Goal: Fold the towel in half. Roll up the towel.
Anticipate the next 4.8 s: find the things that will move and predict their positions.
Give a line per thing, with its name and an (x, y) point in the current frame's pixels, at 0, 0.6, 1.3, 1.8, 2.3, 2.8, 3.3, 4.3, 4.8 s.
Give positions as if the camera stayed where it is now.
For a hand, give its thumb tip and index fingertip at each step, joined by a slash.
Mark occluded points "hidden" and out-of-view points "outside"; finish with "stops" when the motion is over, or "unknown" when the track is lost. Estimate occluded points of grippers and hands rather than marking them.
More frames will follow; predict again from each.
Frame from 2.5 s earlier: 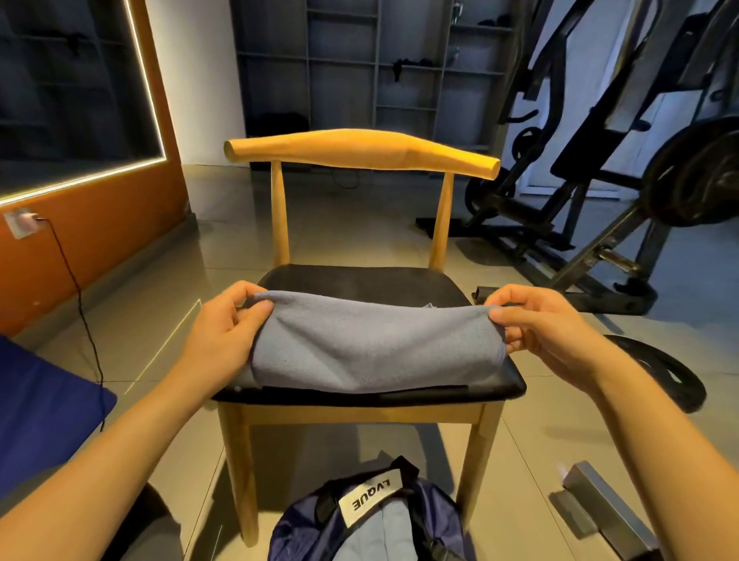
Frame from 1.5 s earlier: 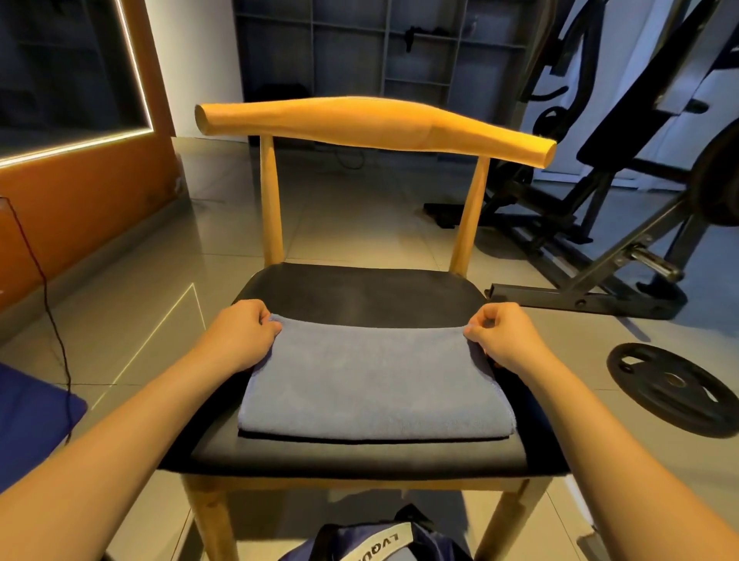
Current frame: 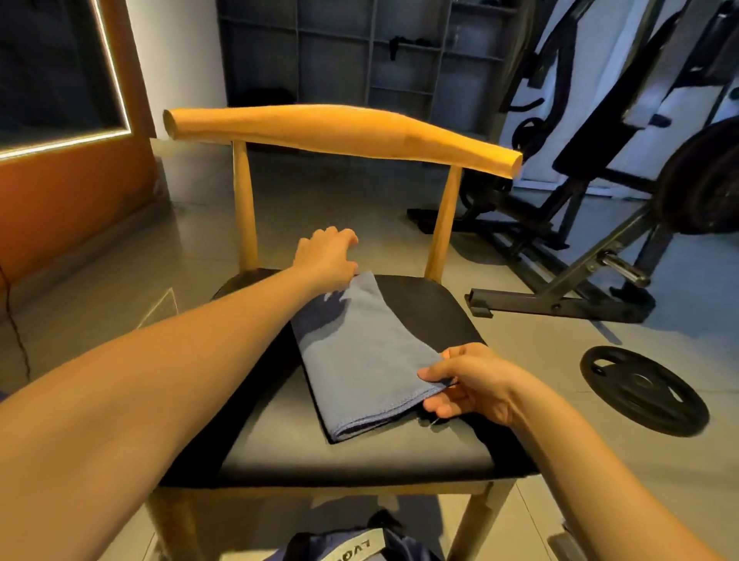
blue-grey towel: (364, 353) (361, 352) (365, 353) (367, 363) (368, 364) (371, 368) (370, 369) (368, 377) (365, 378)
left hand: (354, 264)/(354, 248) (362, 444)/(360, 412) (324, 404)/(334, 404) (339, 452)/(337, 420) (316, 392)/(296, 423) (318, 405)/(330, 404) (320, 407)/(328, 402) (315, 406)/(322, 396) (311, 384)/(316, 385)
right hand: (417, 379)/(427, 375) (433, 373)/(440, 375) (443, 408)/(427, 386) (428, 388)/(425, 403) (429, 385)/(451, 412) (427, 407)/(419, 402) (429, 405)/(421, 405) (424, 401)/(416, 386) (417, 381)/(418, 384)

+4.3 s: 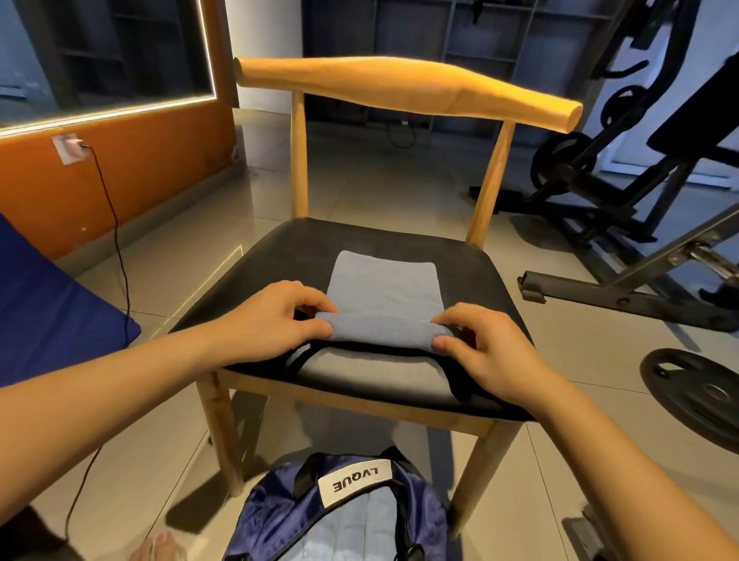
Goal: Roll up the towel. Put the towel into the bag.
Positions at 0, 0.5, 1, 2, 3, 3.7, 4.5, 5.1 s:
blue-grey towel: (383, 307) (381, 308) (380, 325) (377, 325) (374, 316) (376, 329) (403, 516) outside
left hand: (333, 324)/(341, 317) (333, 305)/(337, 307) (336, 326)/(339, 332) (330, 304)/(337, 311) (339, 293)/(343, 304) (352, 331)/(334, 328) (373, 454)/(379, 446) (363, 489)/(356, 467)
right hand: (433, 336)/(429, 323) (430, 318)/(430, 322) (435, 338)/(429, 337) (433, 317)/(430, 323) (427, 300)/(424, 319) (435, 306)/(421, 309) (402, 491)/(398, 489) outside

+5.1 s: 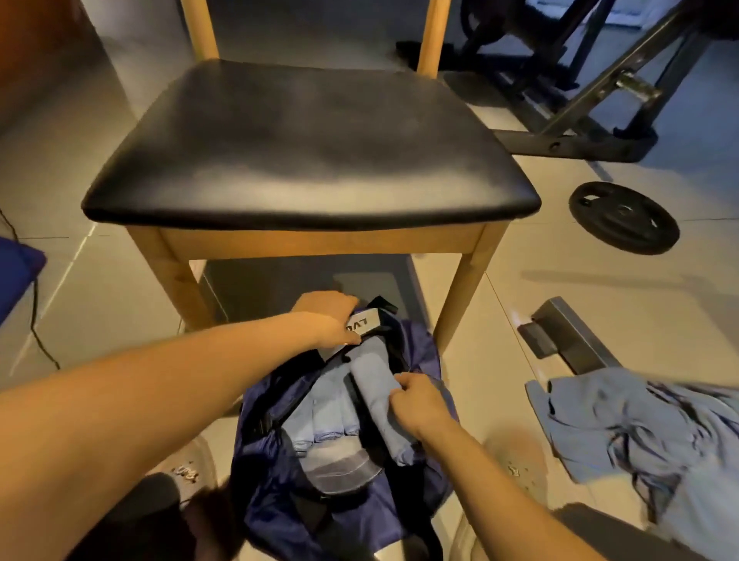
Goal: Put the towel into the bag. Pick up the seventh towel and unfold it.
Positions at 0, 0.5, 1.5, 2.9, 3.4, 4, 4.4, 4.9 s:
blue-grey towel: (381, 397) (364, 362) (367, 360) hidden hidden hidden hidden hidden
blue-grey towel: hidden hidden hidden (701, 467) outside (563, 309) (523, 377) (527, 300)
left hand: (360, 334)/(348, 320) (346, 305)/(343, 304) (348, 316)/(342, 317) (703, 448)/(681, 450) outside (596, 204)/(577, 220) (586, 246)/(570, 238) (488, 245)/(437, 254)
right hand: (401, 400)/(390, 404) (377, 373)/(378, 352) (360, 386)/(365, 381) outside outside (669, 219)/(647, 213) (620, 203)/(610, 196) (722, 119)/(683, 106)

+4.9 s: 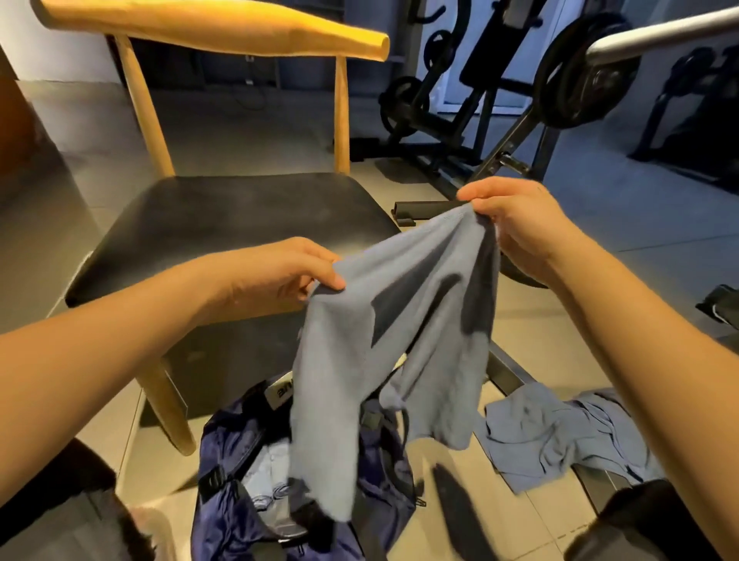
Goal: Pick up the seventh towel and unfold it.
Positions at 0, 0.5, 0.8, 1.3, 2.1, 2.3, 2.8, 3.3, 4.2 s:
blue-grey towel: (393, 324) (316, 242) (257, 201) (227, 242) (234, 241) (248, 242) (274, 242) (272, 251) (264, 258)
left hand: (351, 291)/(330, 301) (198, 188)/(193, 219) (99, 103)/(109, 95) (149, 157)/(161, 154) (191, 156)/(186, 153) (209, 173)/(219, 170) (253, 192)/(247, 186) (271, 181)/(269, 174) (275, 186)/(273, 172)
right hand: (477, 207)/(456, 201) (432, 116)/(418, 100) (343, 43)/(338, 32) (289, 208)/(282, 211) (316, 168)/(310, 174) (355, 186)/(350, 189) (339, 192)/(343, 210) (294, 182)/(286, 181) (276, 192)/(284, 180)

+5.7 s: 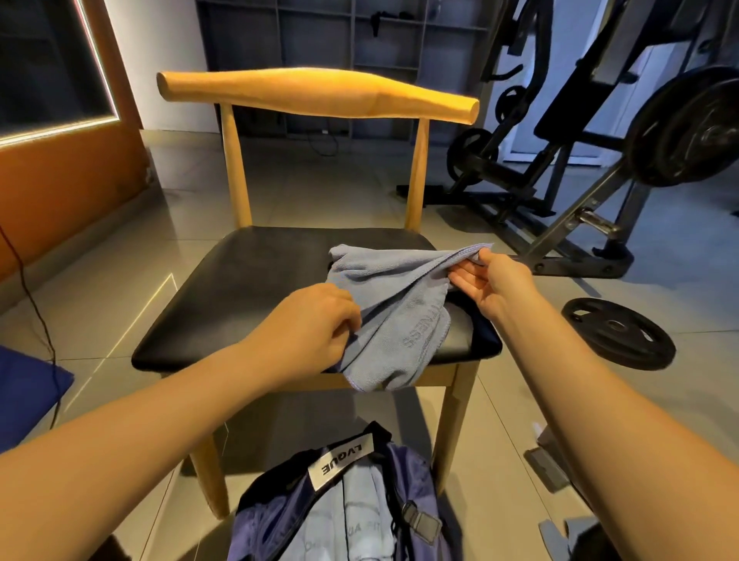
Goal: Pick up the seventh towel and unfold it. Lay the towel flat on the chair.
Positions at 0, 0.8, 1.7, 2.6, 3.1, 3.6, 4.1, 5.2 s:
blue-grey towel: (393, 307) (390, 308) (376, 298) (322, 205) (309, 185) (310, 167) (314, 259) (324, 297)
left hand: (342, 327)/(352, 333) (366, 363)/(354, 348) (303, 306)/(282, 309) (125, 32)/(120, 35) (138, 33)/(145, 54) (190, 36)/(197, 35) (205, 248)/(212, 250) (231, 245)/(233, 253)
right hand: (477, 253)/(460, 254) (473, 257)/(458, 258) (484, 240)/(475, 240) (485, 14)/(479, 18) (471, 32)/(467, 24) (439, 76)/(428, 67) (436, 250)/(426, 248) (434, 255)/(422, 258)

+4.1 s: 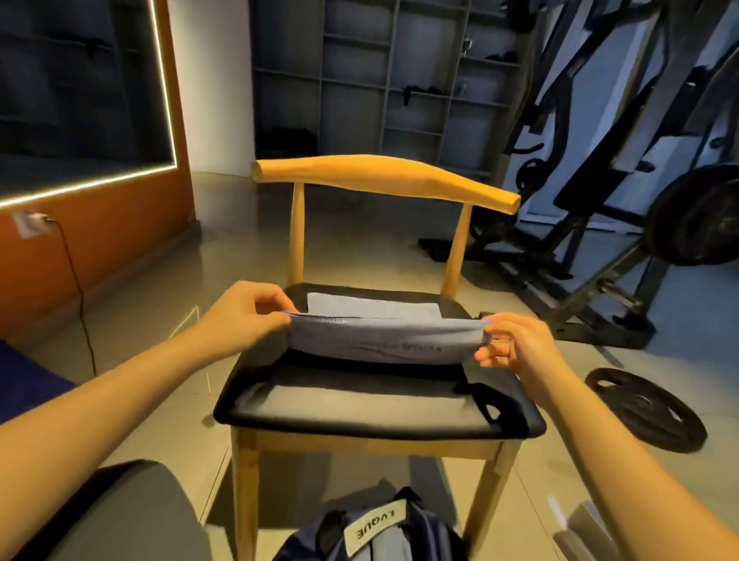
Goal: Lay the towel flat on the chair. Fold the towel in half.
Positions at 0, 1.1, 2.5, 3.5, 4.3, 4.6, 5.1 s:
blue-grey towel: (381, 332) (382, 364) (379, 368) (372, 349) (368, 342) (369, 341) (378, 346)
left hand: (290, 316)/(297, 319) (304, 310)/(305, 318) (318, 331)/(308, 331) (323, 334)/(317, 335) (282, 360)/(302, 358) (308, 367)/(310, 353) (344, 372)/(345, 373)
right hand: (487, 331)/(479, 329) (482, 332)/(472, 335) (444, 342)/(452, 340) (439, 343)/(427, 342) (351, 416)/(358, 397) (364, 397)/(369, 399) (366, 407)/(382, 381)

